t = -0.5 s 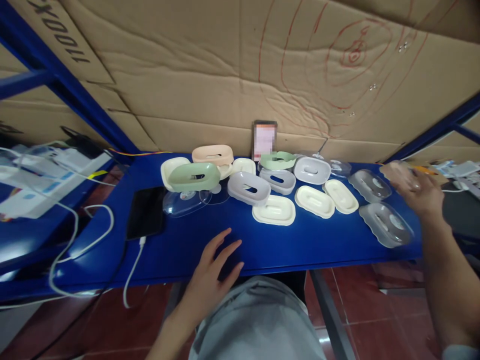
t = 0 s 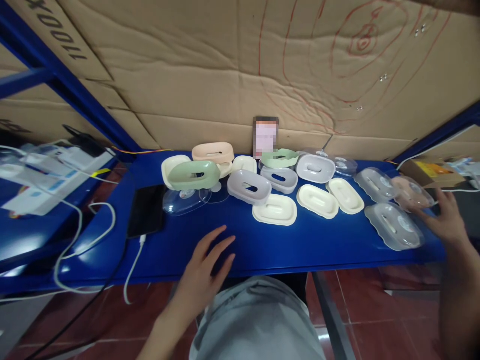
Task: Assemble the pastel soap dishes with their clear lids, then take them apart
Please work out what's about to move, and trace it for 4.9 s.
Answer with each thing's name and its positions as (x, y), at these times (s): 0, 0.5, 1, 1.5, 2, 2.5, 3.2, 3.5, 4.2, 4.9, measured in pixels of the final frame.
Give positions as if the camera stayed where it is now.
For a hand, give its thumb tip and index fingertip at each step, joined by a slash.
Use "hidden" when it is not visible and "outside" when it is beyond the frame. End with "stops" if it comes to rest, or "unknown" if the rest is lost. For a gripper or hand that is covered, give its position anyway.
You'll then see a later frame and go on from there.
clear oval lid with sticker: (184, 200) (192, 209) (238, 246) (224, 229) (216, 226) (216, 226) (216, 226) (212, 224) (240, 243) (264, 241)
cream soap dish tray: (318, 201) (318, 201) (322, 209) (303, 242) (270, 254) (260, 261) (262, 267) hidden hidden hidden
lavender slotted soap dish: (250, 187) (250, 187) (250, 187) (250, 187) (246, 184) (263, 241) (263, 245) stops
left hand: (227, 253)/(232, 236) (204, 229)/(195, 208) (232, 267)/(238, 248) (225, 256)/(232, 237) (254, 271)/(262, 266) (247, 266)/(252, 251) (249, 268)/(257, 258) (215, 253)/(223, 235) (223, 267)/(231, 245) (252, 264)/(262, 246)
right hand: (413, 205)/(437, 197) (392, 227)/(393, 214) (320, 226)/(318, 215) (302, 264)/(294, 255) (250, 207)/(247, 191) (282, 265)/(273, 258) (296, 212)/(282, 204) (267, 258)/(260, 235) (270, 267)/(278, 228) (277, 264)/(270, 243)

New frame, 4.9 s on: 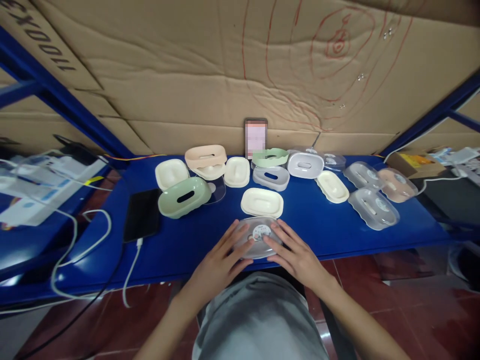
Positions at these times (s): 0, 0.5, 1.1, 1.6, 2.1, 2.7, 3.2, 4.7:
clear oval lid with sticker: (257, 236) (259, 233) (262, 232) (310, 218) (320, 205) stops
lavender slotted soap dish: (257, 240) (259, 237) (262, 236) (309, 221) (319, 208) stops
green slotted soap dish: (185, 197) (185, 197) (185, 197) (186, 197) (201, 214) (196, 217) (222, 231) (207, 220)
clear oval lid with sticker: (215, 191) (215, 191) (215, 191) (215, 191) (215, 191) (224, 198) (231, 193) (214, 191)
cream soap dish tray: (262, 203) (262, 203) (262, 203) (262, 203) (262, 203) (262, 203) (262, 203) (257, 212)
lavender slotted soap dish: (271, 176) (271, 176) (271, 176) (271, 176) (271, 176) (271, 176) (271, 176) (264, 197)
left hand: (248, 259)/(257, 241) (249, 253)/(257, 236) (253, 254)/(263, 233) (196, 219)/(189, 201) (198, 239)/(201, 229) (188, 243)/(191, 232) (211, 251)/(221, 246) (210, 242)/(216, 233)
right hand: (272, 257)/(263, 238) (276, 251)/(266, 233) (275, 253)/(269, 235) (319, 239)/(321, 221) (256, 231)/(243, 215) (241, 204)/(237, 203) (244, 191)/(239, 183) (273, 208)/(266, 206)

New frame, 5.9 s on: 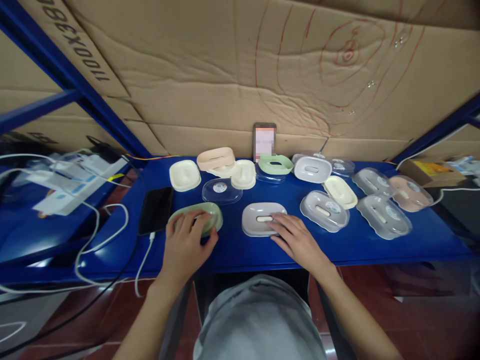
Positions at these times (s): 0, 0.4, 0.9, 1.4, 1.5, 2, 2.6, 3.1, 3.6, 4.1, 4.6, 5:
clear oval lid with sticker: (325, 209) (325, 209) (325, 209) (325, 209) (325, 209) (325, 209) (316, 205) (398, 154) (385, 160) (373, 165) stops
lavender slotted soap dish: (325, 212) (325, 212) (325, 212) (325, 212) (325, 212) (325, 212) (315, 208) (397, 157) (384, 163) (372, 168) stops
clear oval lid with sticker: (222, 191) (231, 186) (264, 215) (263, 217) (263, 217) (263, 219) (259, 224) (259, 225) (259, 225) (267, 232) (420, 222) (427, 232)
lavender slotted soap dish: (264, 218) (260, 219) (263, 220) (263, 221) (262, 221) (263, 223) (259, 228) (259, 228) (259, 229) (267, 237) (418, 226) (425, 235)
left hand: (213, 224)/(212, 215) (238, 200)/(235, 175) (265, 235)/(266, 205) (263, 238)/(267, 211) (263, 239)/(267, 212) (263, 236)/(265, 214) (260, 242)/(262, 219) (258, 242)/(256, 215) (257, 245)/(256, 215) (263, 254)/(265, 221) (258, 214)/(260, 189) (262, 195)/(265, 180)
right hand: (274, 237)/(267, 224) (275, 238)/(274, 213) (276, 237)/(277, 209) (277, 236)/(276, 211) (277, 236)/(276, 212) (287, 233)/(288, 208) (320, 222)/(321, 197) (392, 157)/(408, 150) unknown

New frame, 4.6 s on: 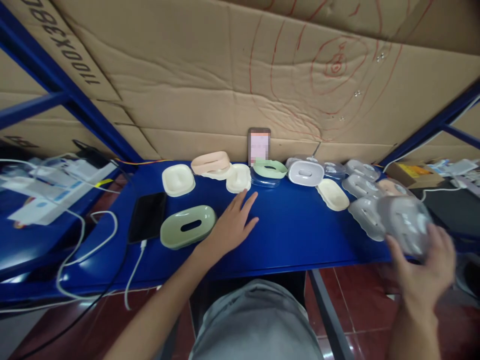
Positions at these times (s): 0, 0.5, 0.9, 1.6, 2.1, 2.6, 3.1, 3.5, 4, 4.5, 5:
clear oval lid with sticker: (406, 222) (413, 231) stops
lavender slotted soap dish: (404, 226) (412, 234) stops
clear oval lid with sticker: (266, 182) (266, 182) (270, 192) (285, 197) (288, 195) (290, 193) (292, 190) (292, 190) (290, 194) (257, 198) (255, 197)
cream soap dish tray: (239, 178) (239, 178) (239, 178) (250, 214) (264, 214) (264, 211) (262, 217) (260, 218) (259, 215) (259, 218) hidden
green slotted soap dish: (270, 168) (270, 168) (270, 168) (270, 168) (270, 168) (270, 181) (258, 195) (258, 201) stops
left hand: (254, 218)/(255, 194) (257, 200)/(260, 185) (264, 207)/(265, 195) (248, 232)/(246, 230) (257, 228)/(255, 222) (259, 225)/(269, 207) (257, 210)/(255, 200) (252, 221)/(256, 205) (247, 216)/(253, 206) (251, 220)/(254, 189) (249, 215)/(251, 190)
right hand: (381, 239)/(429, 224) (395, 239)/(433, 233) (365, 237)/(393, 224) (283, 213)/(276, 196) (285, 189)/(277, 184) (281, 170)/(277, 179) (269, 212)/(262, 188) (265, 219)/(256, 206) (295, 208)/(284, 186) (265, 215)/(256, 197) (264, 214)/(251, 198)

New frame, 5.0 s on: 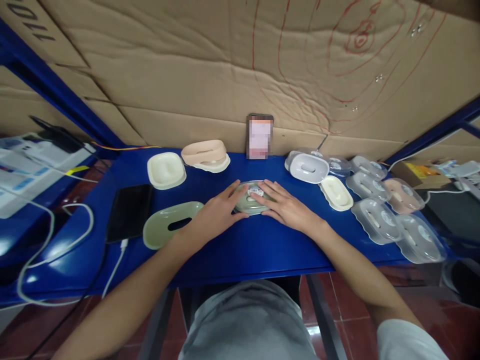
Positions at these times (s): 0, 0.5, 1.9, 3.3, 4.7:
clear oval lid with sticker: (254, 195) (252, 196) (263, 201) (387, 168) (387, 168)
green slotted soap dish: (254, 201) (253, 202) (263, 207) (386, 172) (386, 172)
lavender slotted soap dish: (309, 168) (309, 168) (309, 168) (265, 197) (250, 190)
lavender slotted soap dish: (291, 159) (291, 159) (291, 159) (291, 159) (297, 180)
cream soap dish tray: hidden hidden (301, 172) (301, 172) (288, 192)
left hand: (246, 213)/(249, 185) (245, 214)/(248, 187) (253, 221)/(253, 191) (254, 216)/(263, 204) (245, 201)/(247, 198)
right hand: (263, 213)/(249, 194) (261, 214)/(248, 198) (270, 226)/(258, 191) (288, 193)/(282, 180) (289, 185)/(288, 174)

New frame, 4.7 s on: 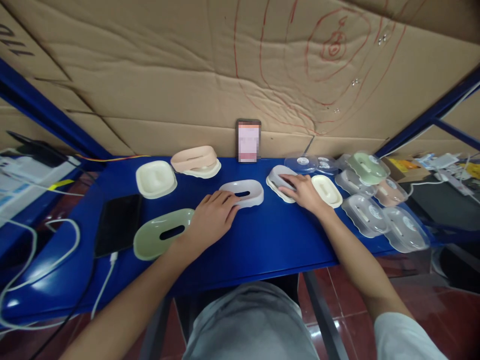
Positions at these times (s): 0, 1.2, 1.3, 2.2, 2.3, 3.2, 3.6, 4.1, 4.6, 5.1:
lavender slotted soap dish: (241, 194) (217, 188) stops
lavender slotted soap dish: (284, 181) (261, 200) (262, 194) (258, 199) (257, 200) (257, 206) (255, 203) (254, 207) (253, 204) (257, 208)
cream soap dish tray: (279, 193) (265, 182) (263, 204) (260, 213) (258, 213) (258, 220) hidden hidden hidden hidden
clear oval lid with sticker: (301, 164) (301, 164) (301, 164) (301, 164) (301, 164) (270, 183) (255, 197) (252, 202) (250, 199) (258, 201)
cream soap dish tray: (327, 191) (327, 191) (327, 191) (327, 191) (327, 191) (327, 191) (327, 191) (327, 191) (327, 191) (306, 185)
left hand: (237, 205)/(239, 202) (250, 217)/(252, 210) (250, 213)/(251, 206) (246, 213)/(254, 208) (246, 213)/(254, 210) (249, 220)/(251, 194) (250, 218)/(246, 188) (250, 222)/(248, 191) (251, 218)/(247, 190) (249, 222)/(247, 195)
right hand: (280, 187)/(279, 176) (282, 197)/(270, 184) (281, 197)/(269, 180) (271, 216)/(261, 201) (271, 217)/(260, 199) (277, 195)/(270, 178) (261, 218)/(253, 196) (263, 221)/(249, 206) (264, 216)/(251, 198) (304, 173)/(309, 165)

